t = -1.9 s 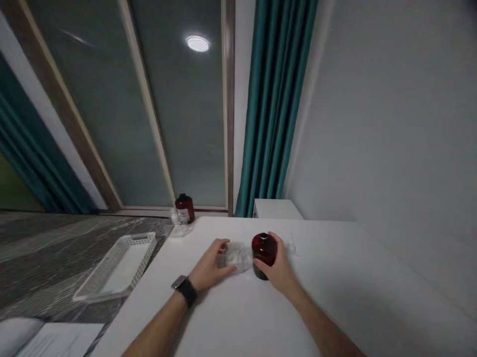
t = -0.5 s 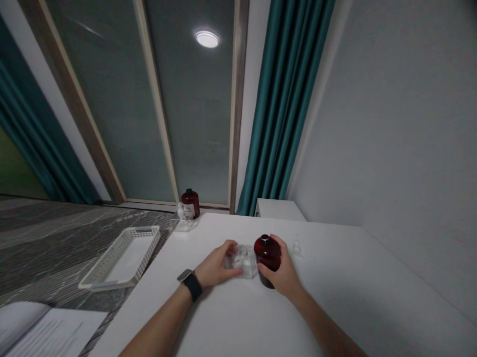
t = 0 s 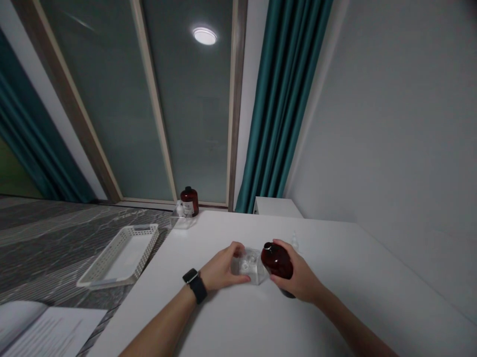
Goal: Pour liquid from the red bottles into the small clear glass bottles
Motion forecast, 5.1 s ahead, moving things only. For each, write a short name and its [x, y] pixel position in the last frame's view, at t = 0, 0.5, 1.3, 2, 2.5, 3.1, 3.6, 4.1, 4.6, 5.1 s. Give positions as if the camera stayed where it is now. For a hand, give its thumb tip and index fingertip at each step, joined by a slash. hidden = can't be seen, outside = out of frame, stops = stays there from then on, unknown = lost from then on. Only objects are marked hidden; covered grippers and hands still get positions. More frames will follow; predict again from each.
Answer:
open dark red bottle: [279, 265] [290, 270] [285, 267] [285, 267] [284, 270] [285, 273] [285, 273] [286, 271] [285, 269] [284, 267]
small clear square glass bottle: [248, 265] [255, 265] [257, 270] [256, 271] [254, 271] [256, 273] [255, 272] stops
left hand: [248, 282]/[246, 254] [253, 279]/[250, 251] [255, 286]/[253, 256] [254, 285]/[253, 261] [256, 287]/[254, 255] [249, 291]/[257, 245] [254, 286]/[256, 254] [253, 289]/[252, 257] stops
right hand: [274, 276]/[272, 243] [290, 287]/[279, 251] [280, 279]/[274, 249] [284, 284]/[272, 248] [284, 287]/[271, 251] [286, 292]/[271, 254] [286, 292]/[271, 253] [288, 289]/[275, 258] [287, 287]/[271, 254] [286, 284]/[270, 249]

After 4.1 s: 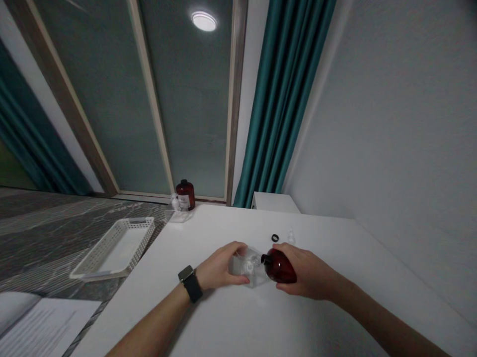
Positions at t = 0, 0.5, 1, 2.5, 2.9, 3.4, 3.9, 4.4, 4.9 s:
open dark red bottle: [281, 267] [280, 264] [280, 262] [276, 257] [275, 257] [275, 257] [276, 257] [276, 257] hidden
right hand: [283, 285]/[271, 254] [281, 283]/[267, 249] [281, 280]/[266, 244] [277, 275]/[260, 240] stops

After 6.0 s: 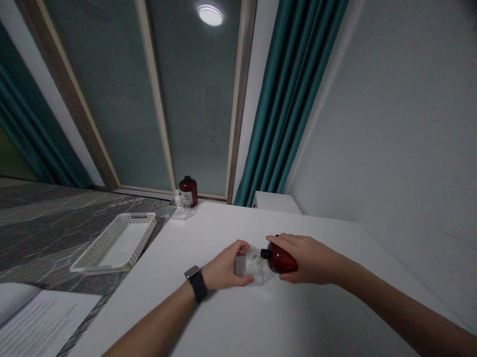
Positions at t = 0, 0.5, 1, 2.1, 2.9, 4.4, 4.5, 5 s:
left hand: [251, 280]/[251, 253] [251, 280]/[251, 252] [251, 281]/[252, 252] [251, 280]/[253, 250] [252, 281]/[254, 249] stops

